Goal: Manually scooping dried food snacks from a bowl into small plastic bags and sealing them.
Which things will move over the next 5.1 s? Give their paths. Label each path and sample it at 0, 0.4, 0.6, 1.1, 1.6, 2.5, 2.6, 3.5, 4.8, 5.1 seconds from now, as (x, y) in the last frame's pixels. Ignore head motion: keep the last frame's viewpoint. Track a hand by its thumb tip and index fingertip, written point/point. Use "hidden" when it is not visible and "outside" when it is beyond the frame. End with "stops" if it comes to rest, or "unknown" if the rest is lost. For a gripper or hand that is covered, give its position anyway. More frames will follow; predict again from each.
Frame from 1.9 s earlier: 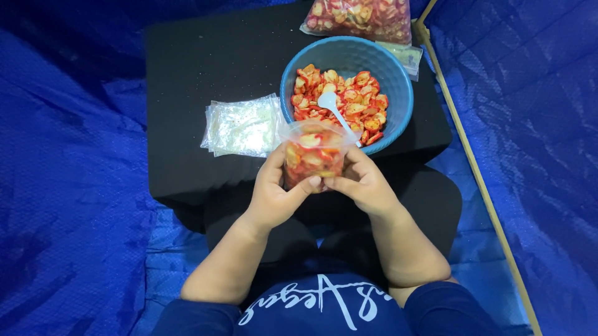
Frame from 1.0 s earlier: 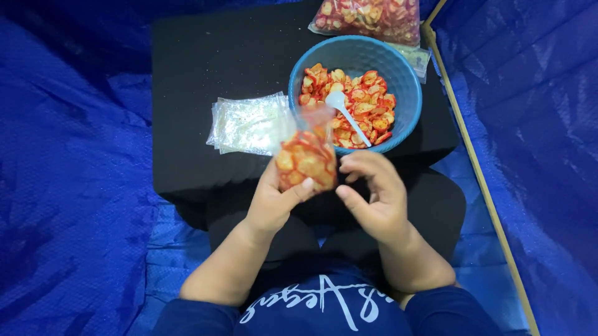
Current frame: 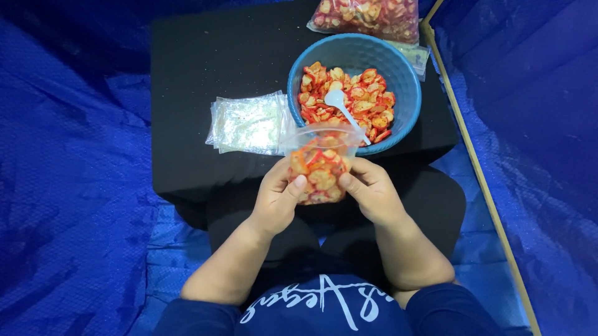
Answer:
small clear zip bag of snacks: (320, 165) (319, 166) (318, 166) (315, 162) (318, 150) (303, 141) (304, 144) (321, 170) stops
left hand: (307, 177)/(318, 163) (323, 189)/(320, 166) (310, 183)/(315, 172) (299, 171)/(310, 160) (325, 185)/(314, 154) (320, 179)/(306, 141) (315, 176)/(308, 144) (322, 183)/(317, 170) (306, 169)/(309, 151) (325, 177)/(316, 145)
right hand: (342, 175)/(334, 173) (333, 176)/(331, 173) (339, 176)/(337, 169) (320, 187)/(323, 169) (324, 184)/(325, 159) (321, 195)/(314, 167) (335, 184)/(332, 164) (332, 172)/(335, 160) (330, 177)/(332, 157) (332, 170)/(332, 153)

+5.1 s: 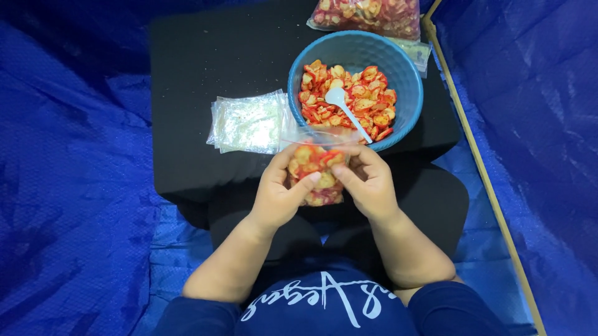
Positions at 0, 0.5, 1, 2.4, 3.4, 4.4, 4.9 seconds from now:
small clear zip bag of snacks: (320, 168) (317, 168) (315, 154) (291, 104) (286, 98) (286, 102) (287, 103)
white plastic spoon: (347, 111) (347, 111) (347, 111) (357, 103) (350, 88) (358, 87) (327, 88)
left hand: (324, 177)/(314, 144) (327, 191)/(314, 151) (311, 196)/(310, 148) (314, 132)/(291, 77) (307, 129)/(286, 62) (308, 133)/(290, 67) (305, 132)/(289, 68)
right hand: (331, 169)/(331, 152) (339, 164)/(357, 127) (335, 142)/(346, 143) (373, 128)/(369, 117) (368, 91)/(370, 86) (383, 104)/(387, 99) (350, 126)/(348, 120)

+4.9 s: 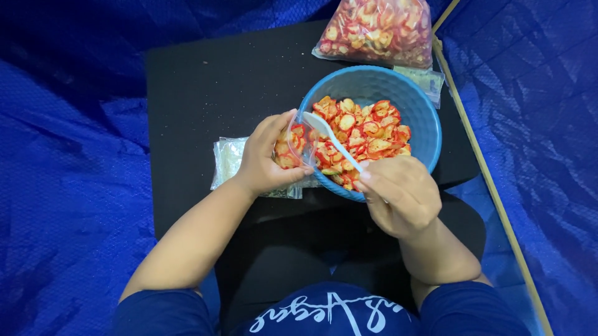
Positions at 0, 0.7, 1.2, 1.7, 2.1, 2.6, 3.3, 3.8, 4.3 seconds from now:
white plastic spoon: (337, 145) (360, 136) (389, 128) (370, 139) (379, 129) (340, 146) (391, 120) (381, 136) (373, 138)
right hand: (360, 180)/(359, 174) (380, 152)/(369, 148) (412, 137)/(411, 129) (396, 137)/(389, 136) (417, 125)/(409, 124) (370, 166)/(366, 157) (429, 129)/(413, 128) (416, 127)/(402, 133) (402, 128)/(391, 134)

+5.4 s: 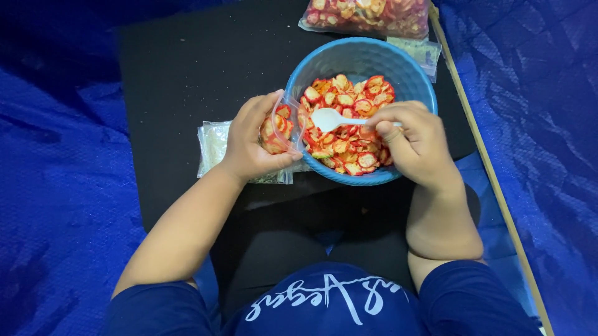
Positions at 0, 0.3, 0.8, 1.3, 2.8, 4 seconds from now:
white plastic spoon: (352, 121) (348, 128) (358, 122) (328, 132) (356, 133) (354, 132)
right hand: (381, 122)/(372, 125) (379, 124)/(368, 134) (395, 108)/(380, 117) (365, 164)/(353, 153) (391, 119)/(376, 132) (393, 139)/(374, 141)

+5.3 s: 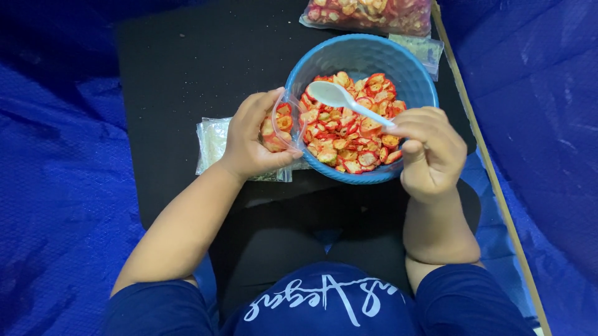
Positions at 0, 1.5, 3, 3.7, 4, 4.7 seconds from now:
white plastic spoon: (358, 108) (340, 130) (343, 130) (377, 114) (352, 121) (335, 130)
right hand: (408, 147)/(385, 129) (367, 142)/(356, 144) (371, 133)/(357, 137) (450, 119)/(410, 124) (404, 159)/(377, 143) (363, 141)/(353, 140)

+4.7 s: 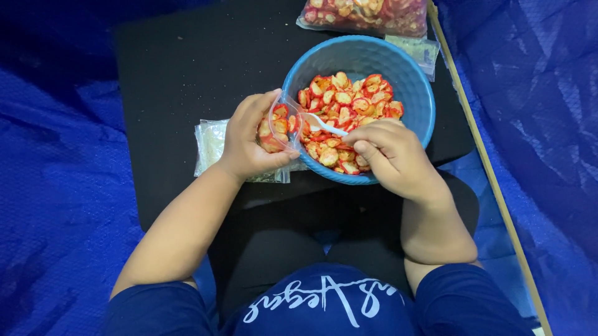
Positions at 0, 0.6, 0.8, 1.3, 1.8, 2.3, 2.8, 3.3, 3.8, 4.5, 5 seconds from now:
small clear zip bag of snacks: (279, 125) (279, 126) (279, 125) (280, 126) (280, 128) (279, 127) (278, 126) (266, 123) (307, 178) (310, 189) (311, 187)
white plastic spoon: (331, 130) (361, 118) (369, 108) (345, 123) (335, 134) (342, 143) (338, 149) (327, 148) stops
left hand: (300, 155)/(279, 91) (301, 155)/(279, 91) (301, 155)/(279, 91) (302, 156)/(280, 91) (304, 158)/(281, 92) (302, 155)/(277, 91) (301, 155)/(275, 91) (297, 155)/(252, 78) (325, 206)/(276, 133) (319, 210)/(307, 175) (315, 210)/(299, 159)
right hand: (359, 140)/(349, 139) (407, 110)/(383, 118) (434, 122)/(399, 123) (390, 156)/(371, 141) (375, 177)/(361, 158) (364, 169)/(359, 159) (348, 206)/(349, 156) (351, 207)/(360, 169) (302, 212)/(317, 150) (323, 204)/(321, 183) (327, 198)/(324, 190)

